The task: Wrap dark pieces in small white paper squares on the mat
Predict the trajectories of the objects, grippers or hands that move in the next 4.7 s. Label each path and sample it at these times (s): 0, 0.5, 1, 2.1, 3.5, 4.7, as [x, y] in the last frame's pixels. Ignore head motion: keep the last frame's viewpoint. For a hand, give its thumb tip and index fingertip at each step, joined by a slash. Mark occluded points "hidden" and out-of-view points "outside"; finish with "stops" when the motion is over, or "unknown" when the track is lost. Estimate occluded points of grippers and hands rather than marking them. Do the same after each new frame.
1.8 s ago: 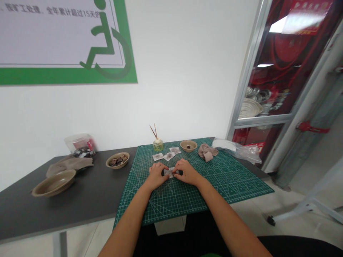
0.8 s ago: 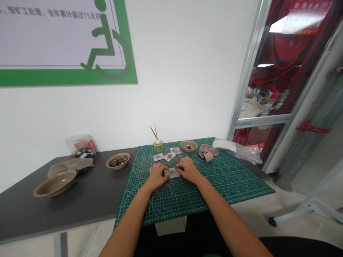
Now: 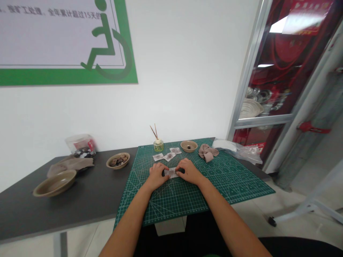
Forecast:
white paper packet with dark filling: [171, 173] [170, 173] [171, 174] [171, 174] [157, 161] [155, 161]
white paper packet with dark filling: [169, 156] [169, 156] [169, 156] [169, 156] [169, 156] [172, 170]
left hand: [168, 175]/[169, 171] [168, 175]/[169, 171] [168, 175]/[169, 171] [168, 175]/[169, 171] [159, 168]/[159, 166] [167, 174]/[172, 171]

